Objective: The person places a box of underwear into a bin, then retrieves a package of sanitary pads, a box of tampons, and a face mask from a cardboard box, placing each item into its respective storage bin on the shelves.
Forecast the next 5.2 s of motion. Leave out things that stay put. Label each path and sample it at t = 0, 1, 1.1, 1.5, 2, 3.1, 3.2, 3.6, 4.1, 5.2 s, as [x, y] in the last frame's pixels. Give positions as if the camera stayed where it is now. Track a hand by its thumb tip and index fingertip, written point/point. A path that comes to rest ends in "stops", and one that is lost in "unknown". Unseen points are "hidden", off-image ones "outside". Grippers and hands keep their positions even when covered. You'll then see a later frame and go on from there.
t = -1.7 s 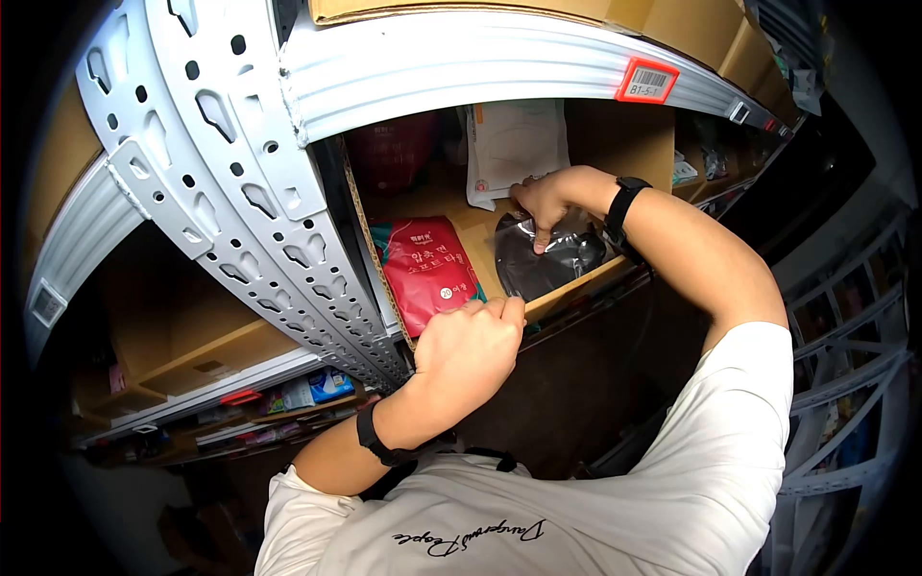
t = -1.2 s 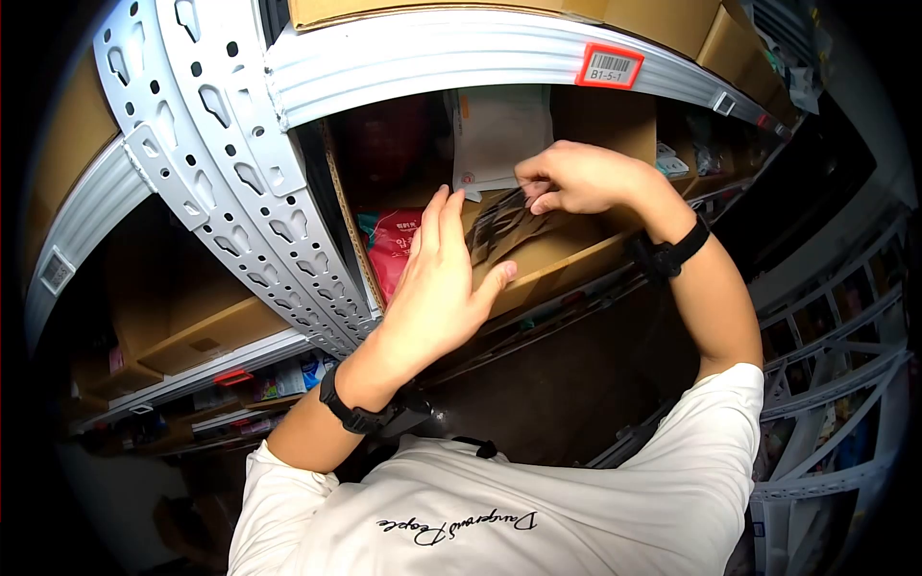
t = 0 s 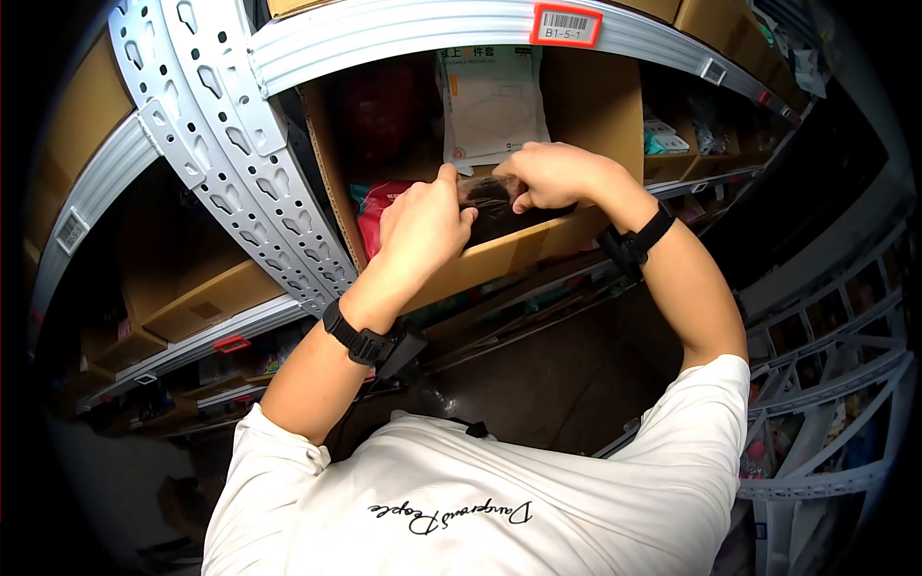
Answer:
black face mask in clear bag: [497, 206] [513, 192] stops
black Kotex sanitary pad pack: hidden hidden hidden hidden hidden [551, 529] [551, 529] [551, 529] [563, 531] [535, 372]
left hand: [470, 211]/[448, 177] [508, 314]/[507, 310] [500, 316]/[494, 314] [496, 271]/[486, 272] [512, 285]/[513, 276] [575, 476]/[586, 483] [572, 474]/[587, 481] [561, 468]/[576, 470] [565, 470]/[575, 471] [514, 363]/[514, 333]
right hand: [521, 208]/[519, 190] [551, 206]/[570, 137] [561, 239]/[618, 189] [507, 233]/[575, 204] [509, 335]/[542, 322] [550, 520]/[545, 531] [551, 521]/[544, 532] [557, 529]/[546, 539] [565, 529]/[562, 533] [567, 398]/[590, 337]

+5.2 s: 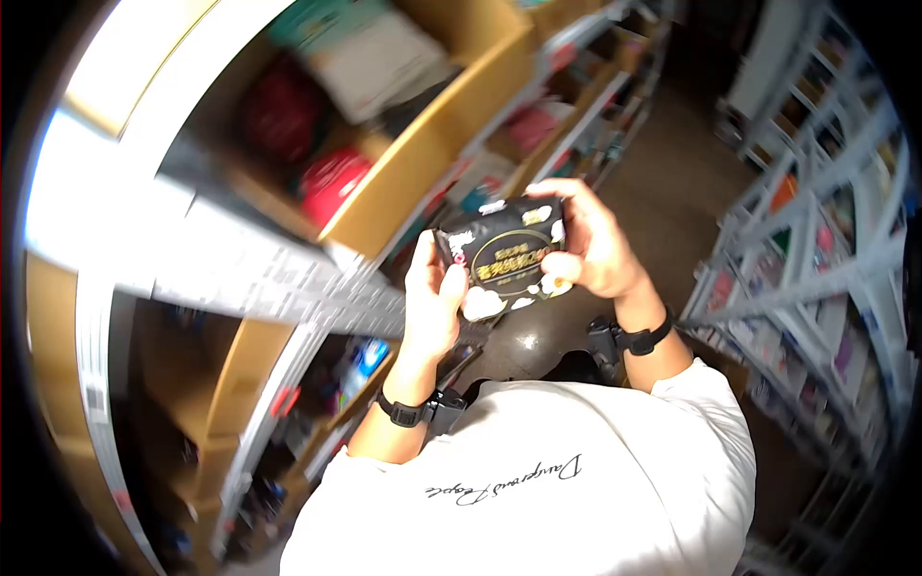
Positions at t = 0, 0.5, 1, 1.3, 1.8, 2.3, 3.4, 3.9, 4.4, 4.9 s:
black Kotex sanitary pad pack: [504, 256] [414, 291] [387, 298] [345, 347] [252, 476] [176, 474] [177, 372] [181, 368] [159, 419] hidden
left hand: [465, 258]/[460, 231] [349, 320]/[356, 297] [340, 345]/[349, 349] [309, 396]/[321, 385] [240, 494]/[245, 495] [184, 474]/[180, 469] [205, 440]/[199, 422] [204, 440]/[197, 424] [202, 438]/[192, 420] [312, 462]/[306, 459]
right hand: [541, 262]/[532, 187] [440, 282]/[418, 210] [401, 283]/[380, 210] [345, 344]/[307, 259] [238, 483]/[221, 455] [186, 474]/[152, 462] [164, 364]/[153, 361] [168, 367]/[150, 364] [160, 430]/[146, 410] [344, 482]/[343, 469]

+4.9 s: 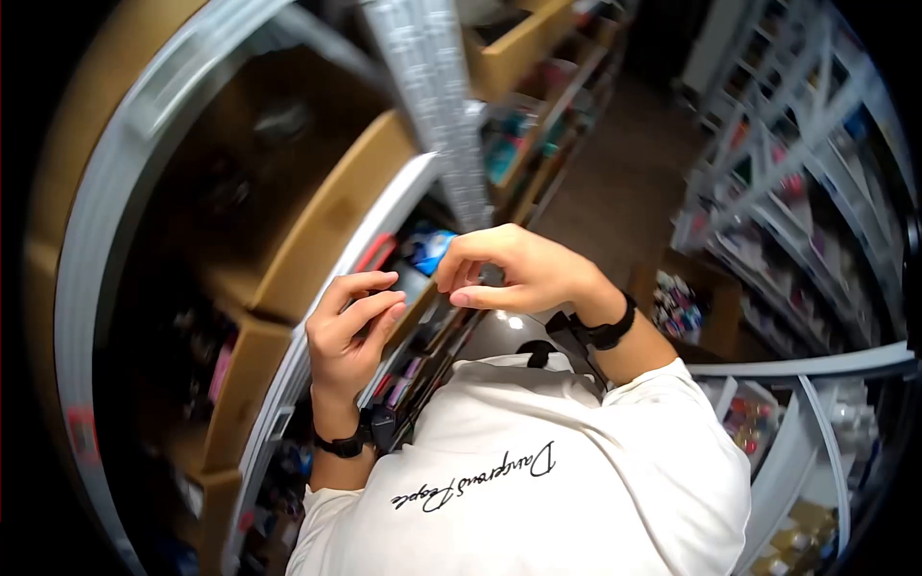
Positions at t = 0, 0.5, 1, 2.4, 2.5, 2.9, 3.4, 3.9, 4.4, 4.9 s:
pink Tampax box: hidden hidden [727, 249] [698, 293] [702, 299] [777, 274] [788, 171] [662, 64] [622, 21] outside
left hand: [401, 302]/[398, 290] [626, 206]/[626, 201] [675, 181]/[674, 180] [663, 263]/[671, 257] [663, 260]/[671, 255] [702, 234]/[702, 233] [713, 154]/[717, 152] [634, 91]/[628, 81] [592, 62]/[583, 61] [646, 43]/[620, 34]
right hand: [458, 297]/[452, 285] [633, 236]/[630, 235] [673, 237]/[675, 238] [687, 299]/[675, 305] [689, 303]/[676, 310] [762, 293]/[762, 297] [811, 182]/[815, 185] [683, 54]/[678, 50] [631, 47]/[619, 38] [666, 25]/[635, 12]

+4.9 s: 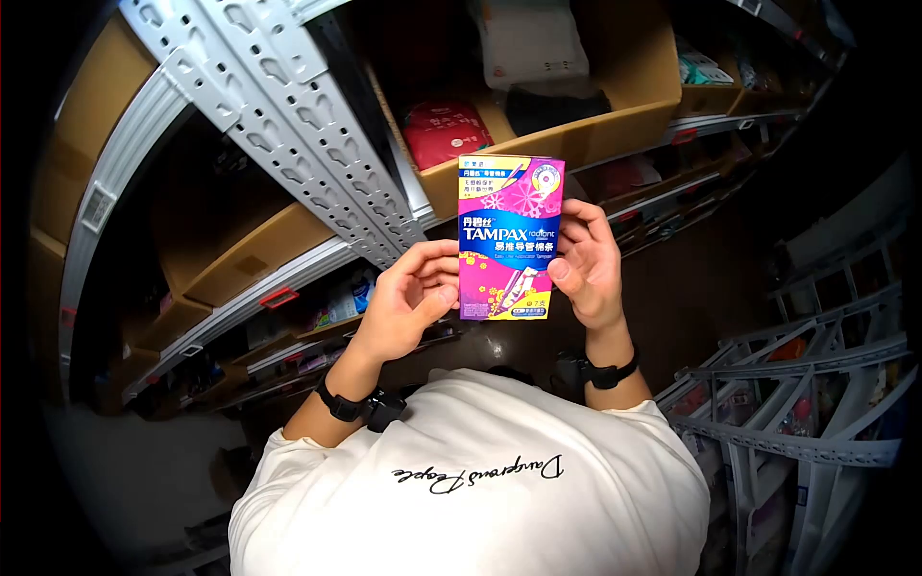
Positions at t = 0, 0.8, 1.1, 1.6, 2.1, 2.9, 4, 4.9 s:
pink Tampax box: [510, 238] [550, 205] [488, 224] [485, 238] [475, 246] [419, 244] [421, 247] [400, 255]
pink Tampax box: hidden [497, 140] hidden hidden hidden [481, 103] [458, 196] [472, 109]
left hand: [456, 285]/[462, 243] [456, 281]/[446, 267] [420, 286]/[418, 266] [429, 296]/[426, 271] [430, 298]/[425, 272] [373, 291]/[375, 258] [346, 288]/[382, 231] [357, 292]/[360, 227]
right hand: [549, 259]/[557, 198] [534, 244]/[512, 199] [487, 149]/[486, 112] [476, 167]/[487, 152] [485, 163]/[484, 158] [499, 133]/[502, 74] [530, 223]/[503, 158] [478, 157]/[500, 77]

